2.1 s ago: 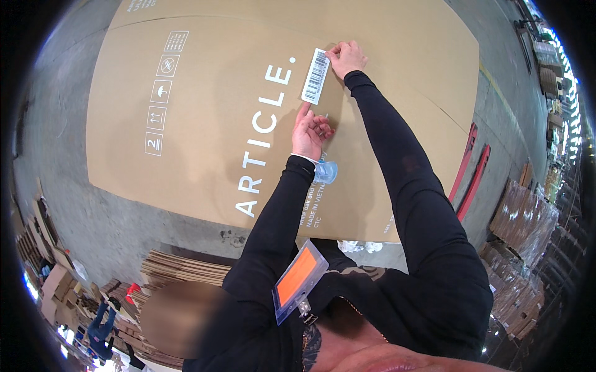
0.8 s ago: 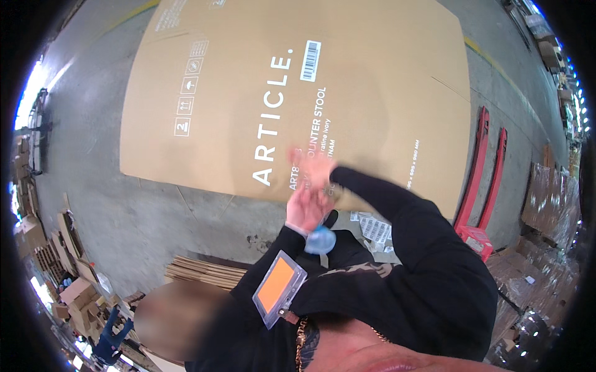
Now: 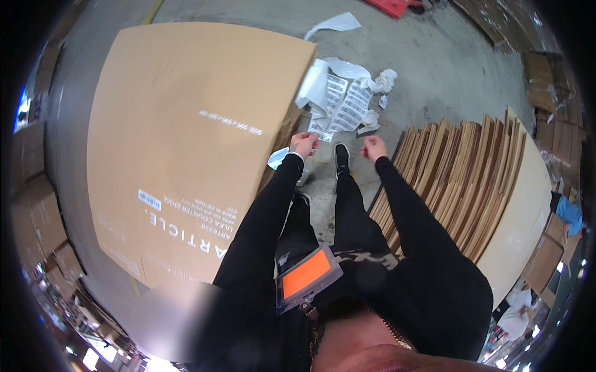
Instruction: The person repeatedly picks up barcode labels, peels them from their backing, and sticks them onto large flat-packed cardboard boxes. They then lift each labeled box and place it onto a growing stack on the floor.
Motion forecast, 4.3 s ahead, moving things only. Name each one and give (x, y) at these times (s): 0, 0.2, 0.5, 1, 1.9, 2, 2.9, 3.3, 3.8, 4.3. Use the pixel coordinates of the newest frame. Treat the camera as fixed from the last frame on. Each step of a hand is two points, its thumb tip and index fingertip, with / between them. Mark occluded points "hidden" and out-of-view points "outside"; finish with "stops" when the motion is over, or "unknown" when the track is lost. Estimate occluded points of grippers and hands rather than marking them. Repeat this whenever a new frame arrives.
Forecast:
large flat-packed cardboard box: (182, 153) (182, 153) (182, 153) (182, 153) (182, 153) (182, 153) (182, 153) (173, 160) (179, 193) (174, 194)
white barcode label: (149, 200) (149, 200) (149, 200) (149, 200) (149, 200) (149, 200) (149, 200) (141, 197) (153, 192) (152, 184)
white barcode label: hidden hidden hidden hidden (349, 130) (350, 130) (403, 106) (281, 125) (249, 145) (212, 132)
white glossy label backing sheet: (314, 86) (314, 86) (315, 84) (334, 83) (327, 88) (326, 87) (308, 83) (308, 83) hidden hidden
left hand: (318, 133)/(319, 137) (324, 125)/(314, 123) (323, 107)/(323, 111) (327, 118)/(329, 121) (337, 121)/(337, 121) (337, 122)/(336, 121) (328, 159)/(328, 162) (220, 254)/(230, 250) (227, 262)/(236, 254) (233, 238)/(236, 226)
right hand: (363, 137)/(363, 137) (344, 145)/(342, 145) (352, 128)/(350, 129) (345, 124)/(346, 120) (347, 129)/(347, 125) (348, 129)/(348, 126) (396, 96)/(371, 97) (256, 132)/(244, 109) (237, 172)/(235, 152) (227, 149)/(218, 131)

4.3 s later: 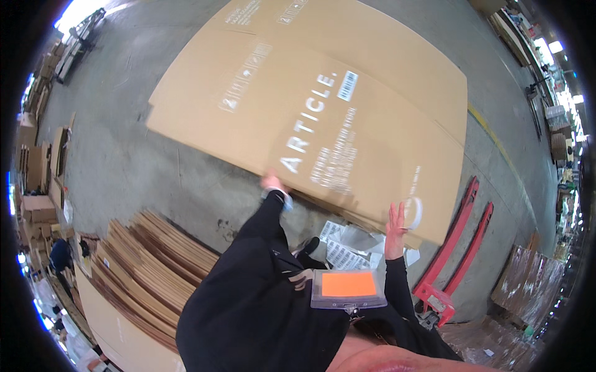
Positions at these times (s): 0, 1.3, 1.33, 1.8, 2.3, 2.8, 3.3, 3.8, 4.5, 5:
large flat-packed cardboard box: (326, 102) (372, 147) (366, 141) (372, 141) stops
white barcode label: (347, 86) (432, 157) (429, 152) (433, 157) stops
white barcode label: (414, 212) (354, 228) (348, 225) (316, 229) (327, 247) (325, 256) (322, 256) (312, 210) (277, 70) (280, 62)
left hand: (279, 165)/(290, 169) (298, 229)/(286, 228) (296, 226)/(283, 224) (304, 206)/(306, 211) (310, 269)/(316, 268) (303, 247)/(300, 238) (299, 254)/(294, 245) (262, 222)/(269, 203) (292, 96)/(279, 88) (295, 69)/(283, 72)
right hand: (410, 231)/(404, 205) (353, 243)/(370, 224) (349, 241)/(368, 221) (318, 249)/(352, 233) (322, 255)/(337, 236) (391, 276)/(387, 253) (344, 271)/(336, 264) (343, 218)/(336, 219) (280, 53)/(285, 52) (277, 50)/(281, 48)

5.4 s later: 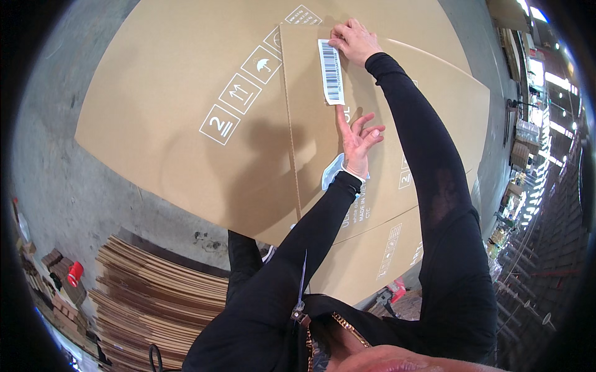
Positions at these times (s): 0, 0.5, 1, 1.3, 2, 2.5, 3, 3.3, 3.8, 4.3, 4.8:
large flat-packed cardboard box: (396, 172) (396, 172) (396, 172) (396, 172) (396, 172) (392, 178) (411, 208) (551, 229) hidden hidden outside
white barcode label: (440, 204) (440, 204) (440, 204) (440, 204) (440, 204) (440, 197) (460, 220) hidden hidden hidden hidden
white barcode label: (332, 72) (329, 72) (332, 72) (331, 75) (322, 72) (347, 80) (408, 173) hidden hidden hidden hidden
left hand: (379, 130)/(340, 103) (376, 130)/(337, 103) (374, 132)/(338, 104) (374, 131)/(339, 103) (351, 289)/(354, 271) (307, 298)/(308, 281) (345, 304)/(374, 304) unknown
right hand: (329, 42)/(334, 38) (327, 43)/(336, 37) (328, 42)/(345, 20) (312, 79)/(319, 39) (326, 261)/(327, 240) (338, 297)/(327, 294) (384, 342)/(385, 336) outside (428, 305)/(415, 295) (426, 222)/(381, 193) (397, 263)/(369, 247)

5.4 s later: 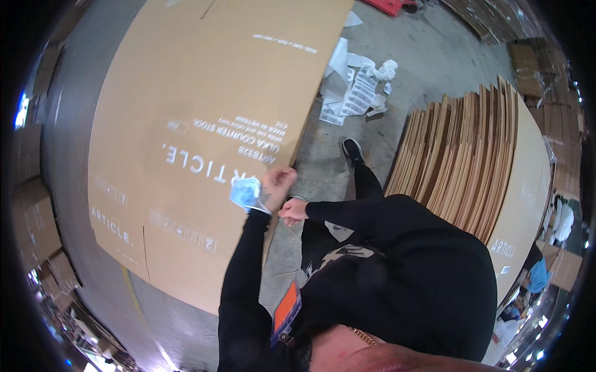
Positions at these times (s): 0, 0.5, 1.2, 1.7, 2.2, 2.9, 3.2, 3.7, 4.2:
white barcode label: hidden hidden hidden (358, 106) (371, 94) (395, 99) (338, 134) (204, 224) (144, 175)
white glossy label backing sheet: (335, 70) (335, 70) (317, 87) (318, 89) (327, 87) (348, 63) (348, 63) (348, 63) hidden
left hand: (293, 176)/(291, 172) (353, 105)/(339, 102) (354, 105)/(353, 107) (353, 107)/(352, 108) (354, 107)/(353, 111) (403, 100)/(399, 92) (342, 151)/(338, 149) (198, 258)/(196, 262) (140, 216)/(144, 220)
right hand: (278, 211)/(285, 217) (371, 117)/(370, 119) (369, 102)/(368, 101) (361, 106)/(359, 105) (380, 92)/(379, 90) (393, 94)/(394, 96) (336, 128)/(343, 126) (226, 138)/(230, 140) (161, 137)/(172, 137)

